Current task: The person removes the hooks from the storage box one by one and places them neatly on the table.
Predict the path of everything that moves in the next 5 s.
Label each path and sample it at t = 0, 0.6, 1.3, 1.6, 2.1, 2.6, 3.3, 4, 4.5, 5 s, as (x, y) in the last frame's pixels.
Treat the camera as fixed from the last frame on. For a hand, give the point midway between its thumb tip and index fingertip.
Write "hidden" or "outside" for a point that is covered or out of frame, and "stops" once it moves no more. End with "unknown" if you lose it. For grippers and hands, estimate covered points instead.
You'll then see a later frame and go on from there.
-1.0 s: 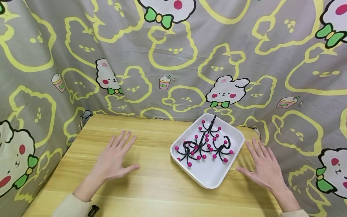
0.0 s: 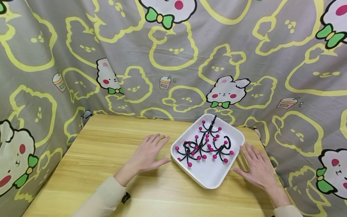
black hook with pink balls: (188, 153) (188, 153) (188, 153) (188, 153) (188, 154) (188, 154) (188, 152) (185, 148) (180, 144) (167, 139)
left hand: (170, 149) (184, 147) (189, 145) (191, 145) (191, 144) (191, 144) (190, 142) (189, 136) (181, 133) (167, 128)

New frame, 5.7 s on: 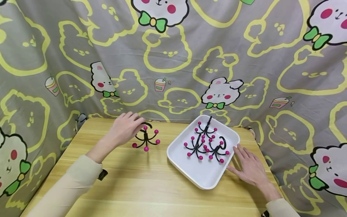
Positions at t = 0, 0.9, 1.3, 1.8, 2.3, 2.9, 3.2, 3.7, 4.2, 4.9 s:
black hook with pink balls: (146, 137) (131, 137) (128, 137) (125, 135) (124, 134) stops
left hand: (144, 125) (128, 125) (124, 125) (120, 124) (118, 123) (117, 123) (118, 122) (122, 120) (131, 123) (148, 131)

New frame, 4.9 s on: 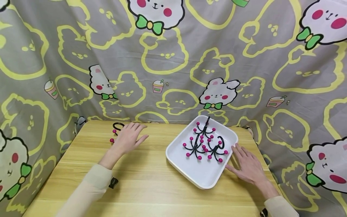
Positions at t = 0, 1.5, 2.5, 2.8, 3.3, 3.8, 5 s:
left hand: (146, 132) (180, 141) (195, 139) (197, 138) stops

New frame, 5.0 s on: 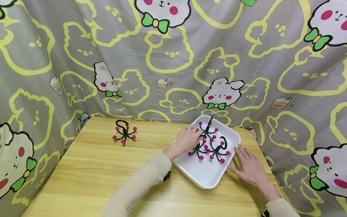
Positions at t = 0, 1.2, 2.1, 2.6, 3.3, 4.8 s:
black hook with pink balls: (197, 148) (195, 145) (190, 142) (181, 135) (170, 129) (155, 132)
left hand: (202, 136) (201, 134) (196, 130) (184, 122) (172, 116) (154, 122)

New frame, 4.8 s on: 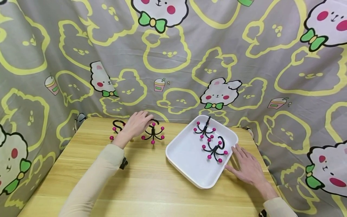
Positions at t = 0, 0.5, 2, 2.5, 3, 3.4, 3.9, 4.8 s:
left hand: (152, 122) (151, 123) (153, 121) (165, 121) (182, 125) (197, 130) (211, 137) (224, 141)

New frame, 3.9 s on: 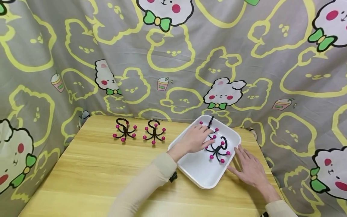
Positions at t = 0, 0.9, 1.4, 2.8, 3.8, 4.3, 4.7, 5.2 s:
black hook with pink balls: (218, 149) (218, 149) (218, 149) (218, 150) (218, 150) (215, 150) (212, 148) (210, 148)
left hand: (214, 137) (227, 141) (227, 142) (224, 141) (225, 140) (223, 139) (220, 138) (217, 137)

